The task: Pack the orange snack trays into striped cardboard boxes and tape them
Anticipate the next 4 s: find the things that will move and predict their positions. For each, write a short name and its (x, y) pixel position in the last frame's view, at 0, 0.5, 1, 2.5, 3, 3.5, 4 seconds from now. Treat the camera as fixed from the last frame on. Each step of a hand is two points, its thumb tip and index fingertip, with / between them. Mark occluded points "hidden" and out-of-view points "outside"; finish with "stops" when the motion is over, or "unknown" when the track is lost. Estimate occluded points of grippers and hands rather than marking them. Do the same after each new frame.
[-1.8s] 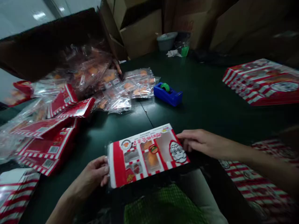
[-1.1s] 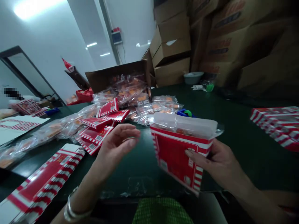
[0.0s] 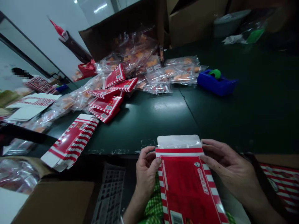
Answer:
red striped cardboard box: (187, 185) (191, 200) (200, 208) (205, 191) (200, 192) (199, 194) (202, 190)
left hand: (160, 156)/(154, 148) (164, 155)/(163, 149) (180, 158)/(181, 159) (174, 156)/(180, 158) (180, 154)/(185, 158) (208, 161)/(224, 171) (174, 163)/(179, 156)
right hand: (201, 154)/(202, 143) (201, 157)/(198, 153) (200, 161)/(199, 162) (227, 168)/(215, 160) (221, 170)/(215, 152) (218, 176)/(213, 154) (219, 171)/(213, 160)

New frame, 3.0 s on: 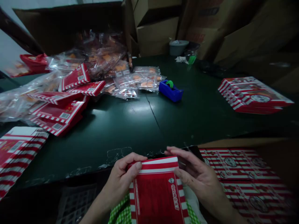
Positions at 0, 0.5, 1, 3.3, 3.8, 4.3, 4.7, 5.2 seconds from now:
red striped cardboard box: (158, 193) (157, 196) (160, 189) hidden (157, 128) (147, 144) (144, 142) (158, 208)
left hand: (142, 159)/(147, 161) (163, 161)/(174, 167) (138, 169)/(143, 160) unknown
right hand: (173, 166)/(169, 151) (171, 172)/(168, 153) (172, 167)/(169, 158) (178, 89)/(177, 91) (202, 121)/(200, 134) (178, 147)/(171, 150) (170, 137)/(159, 137) (184, 154)/(178, 130)

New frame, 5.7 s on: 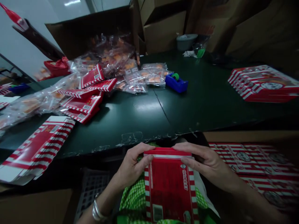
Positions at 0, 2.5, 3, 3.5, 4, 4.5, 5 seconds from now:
red striped cardboard box: (171, 185) hidden (253, 66) stops
red striped cardboard box: (103, 85) (101, 86) (121, 97) (153, 116) (152, 99) (189, 110) (178, 117)
left hand: (153, 153)/(156, 150) (107, 97)/(100, 85) unknown

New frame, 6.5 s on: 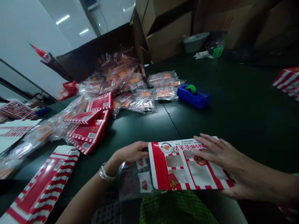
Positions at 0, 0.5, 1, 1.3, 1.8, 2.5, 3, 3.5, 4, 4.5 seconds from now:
red striped cardboard box: (189, 164) (186, 166) (171, 168) (166, 153) (184, 184) outside outside outside outside outside
wrapped orange snack tray: (138, 177) (147, 170) (168, 171) (164, 158) hidden hidden hidden hidden hidden hidden
left hand: (157, 155)/(163, 152) (135, 161)/(135, 157) (152, 163)/(150, 158) (149, 148)/(148, 140) (144, 164)/(139, 140) (163, 196)/(165, 185) (166, 204)/(170, 206) (189, 206)/(187, 207) (180, 207)/(184, 207) outside/(205, 220)
right hand: (214, 180)/(191, 152) (212, 184)/(188, 147) (194, 182)/(176, 147) (180, 163)/(169, 142) (204, 186)/(179, 167) (209, 199)/(198, 181) (214, 209)/(214, 214) (215, 207)/(214, 207) outside/(228, 219) outside

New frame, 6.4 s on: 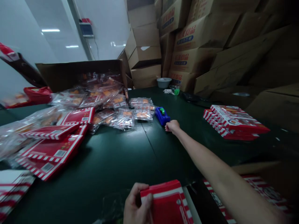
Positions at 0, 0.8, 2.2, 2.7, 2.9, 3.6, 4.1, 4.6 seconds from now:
red striped cardboard box: (167, 204) (140, 178) hidden hidden hidden (213, 107) stops
red striped cardboard box: (78, 117) (78, 117) (78, 117) (79, 116) (80, 113) (154, 151) (171, 153) (167, 158)
left hand: (152, 189)/(149, 190) (155, 216)/(171, 222) (153, 160)/(154, 148) (93, 117)/(87, 112) (92, 112)/(89, 109) (146, 190)/(145, 184) (127, 113)/(124, 112) unknown
right hand: (164, 119)/(165, 120) (173, 194)/(171, 205) unknown

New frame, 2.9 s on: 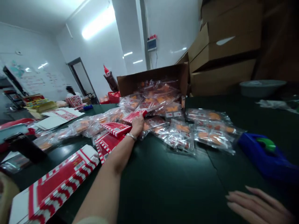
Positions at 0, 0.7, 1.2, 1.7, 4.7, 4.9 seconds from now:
red striped cardboard box: (134, 116) outside outside outside hidden outside
wrapped orange snack tray: (181, 136) (181, 136) (182, 135) hidden outside outside
left hand: (144, 118)/(142, 115) outside (183, 128)/(178, 126) unknown

